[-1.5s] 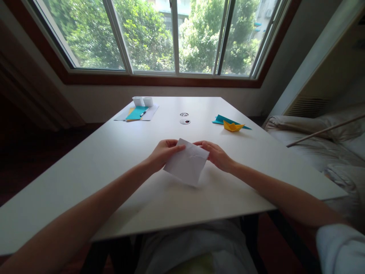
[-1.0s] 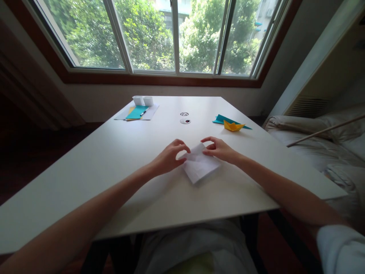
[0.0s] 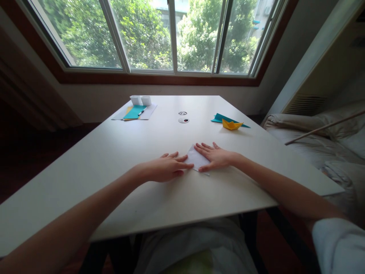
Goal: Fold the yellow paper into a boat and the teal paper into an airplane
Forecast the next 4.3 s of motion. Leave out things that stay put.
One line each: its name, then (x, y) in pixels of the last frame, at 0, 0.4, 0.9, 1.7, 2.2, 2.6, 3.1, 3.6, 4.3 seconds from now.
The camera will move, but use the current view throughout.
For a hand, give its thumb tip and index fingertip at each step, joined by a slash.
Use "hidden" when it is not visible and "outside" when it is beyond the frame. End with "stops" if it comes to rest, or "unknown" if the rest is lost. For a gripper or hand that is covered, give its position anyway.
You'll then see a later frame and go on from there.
white folded paper: (197, 159) (199, 160) (189, 153) (196, 157) stops
left hand: (181, 173)/(194, 167) (179, 173)/(192, 167) (191, 174)/(198, 162) (189, 166)/(192, 159) (190, 167)/(192, 158) (190, 167)/(194, 158) (189, 167)/(194, 157) (190, 169)/(189, 153) (191, 169)/(191, 154)
right hand: (200, 171)/(193, 147) (210, 174)/(203, 145) (199, 156)/(194, 154) (202, 152)/(204, 145) (203, 153)/(203, 145) (202, 151)/(202, 148) (203, 160)/(197, 157) (208, 161)/(203, 162) (204, 158)/(197, 156)

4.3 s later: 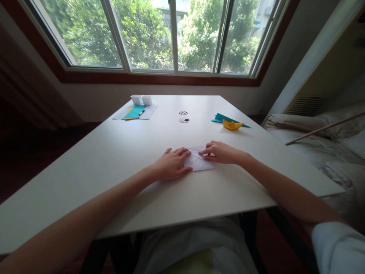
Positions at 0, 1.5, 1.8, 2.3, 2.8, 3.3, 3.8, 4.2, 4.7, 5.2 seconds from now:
left hand: (192, 169)/(193, 153) (186, 163)/(190, 157) (187, 164)/(190, 158) (188, 168)/(190, 158) (189, 168)/(191, 158) (195, 169)/(194, 158) (194, 166)/(199, 158) stops
right hand: (205, 158)/(199, 156) (208, 168)/(196, 153) (212, 161)/(202, 154) (213, 159)/(203, 155) (207, 156)/(201, 157) (201, 152)/(200, 146) (201, 156)/(202, 150) (198, 166)/(200, 157) (199, 173)/(197, 158) (204, 165)/(197, 150)

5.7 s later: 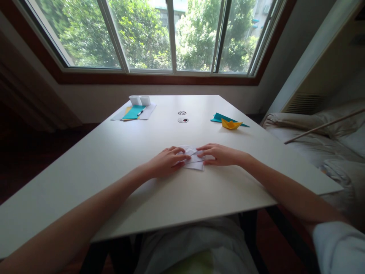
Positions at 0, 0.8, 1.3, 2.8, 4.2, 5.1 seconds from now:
left hand: (183, 162)/(191, 159) (181, 157)/(181, 148) (179, 151)/(178, 145) (181, 148)/(179, 155) (183, 163)/(181, 166) (184, 160)/(184, 154)
right hand: (204, 163)/(197, 158) (202, 164)/(196, 157) (200, 165)/(194, 158) (200, 151)/(197, 148) (201, 156)/(202, 157) (201, 156)/(199, 148)

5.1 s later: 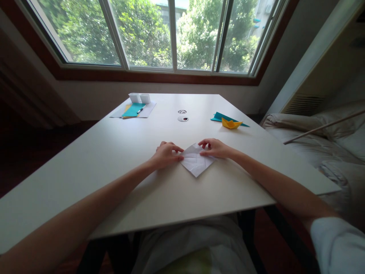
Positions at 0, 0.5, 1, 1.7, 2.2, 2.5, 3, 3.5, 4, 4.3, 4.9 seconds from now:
left hand: (184, 158)/(183, 152) (183, 157)/(183, 153) (178, 157)/(185, 160) (181, 161)/(191, 163) (180, 160)/(187, 161) (186, 166)/(192, 165) (186, 159)/(189, 158) (189, 164)/(190, 157) (190, 167)/(188, 158) (189, 166)/(194, 158) (189, 165)/(193, 158)
right hand: (201, 154)/(199, 146) (201, 150)/(200, 148) (204, 155)/(199, 158) (199, 158)/(193, 156) (202, 154)/(196, 152) (199, 159)/(193, 158) (209, 157)/(199, 155) (208, 155)/(201, 155) (197, 152)/(198, 150) (197, 152)/(198, 148) (195, 172)/(194, 162)

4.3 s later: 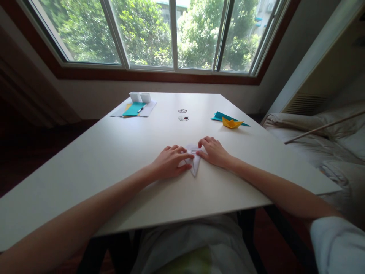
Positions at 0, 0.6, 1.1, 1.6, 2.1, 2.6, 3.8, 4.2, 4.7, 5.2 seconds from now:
white folded paper: (193, 159) (194, 159) (194, 159) (195, 160) (195, 161) (195, 160) (194, 167) (194, 168) (192, 166) (192, 164)
left hand: (190, 165)/(195, 158) (190, 165)/(194, 158) (190, 165)/(194, 157) (190, 161)/(195, 157) (187, 152)/(188, 148) (187, 152)/(188, 150) (182, 160)/(196, 163) (179, 161)/(196, 164) (181, 162)/(194, 160) (183, 156)/(187, 150)
right hand: (198, 151)/(199, 147) (196, 172)/(195, 162) (198, 165)/(195, 157) (200, 152)/(197, 154) (198, 151)/(195, 145) (200, 151)/(198, 148) (202, 159)/(198, 161) (203, 161)/(197, 162) (200, 160)/(195, 158) (199, 153)/(192, 144)

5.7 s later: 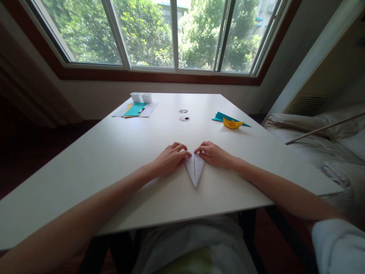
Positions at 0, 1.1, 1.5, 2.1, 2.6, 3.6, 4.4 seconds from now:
white folded paper: (194, 166) (194, 155) (194, 155) (195, 151) (194, 154) stops
left hand: (185, 157)/(192, 156) (187, 162)/(192, 157) (187, 163)/(189, 153) (185, 159)/(190, 161) (182, 159)/(188, 157) (182, 158)/(185, 160) (183, 151)/(183, 154)
right hand: (200, 154)/(194, 154) (201, 153)/(197, 149) (205, 155)/(202, 154) (205, 163)/(199, 154) (207, 167)/(198, 155) (207, 160)/(203, 158) (201, 157)/(198, 147)

